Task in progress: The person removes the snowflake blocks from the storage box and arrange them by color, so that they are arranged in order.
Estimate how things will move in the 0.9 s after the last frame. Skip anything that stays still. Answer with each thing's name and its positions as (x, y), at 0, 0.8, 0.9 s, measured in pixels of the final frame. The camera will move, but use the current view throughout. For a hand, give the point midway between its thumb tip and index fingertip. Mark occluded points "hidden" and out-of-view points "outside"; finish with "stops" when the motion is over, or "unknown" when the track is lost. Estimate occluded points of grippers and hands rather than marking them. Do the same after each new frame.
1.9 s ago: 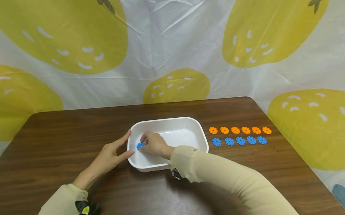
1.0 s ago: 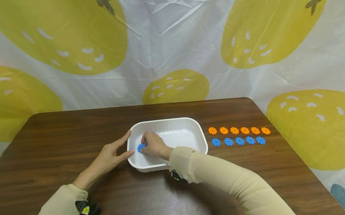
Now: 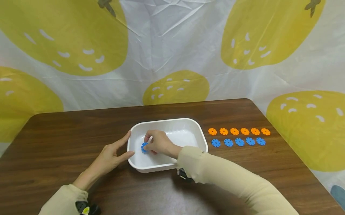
blue snowflake block: (145, 148) (171, 133) (177, 130)
right hand: (149, 144) (174, 130) (177, 129)

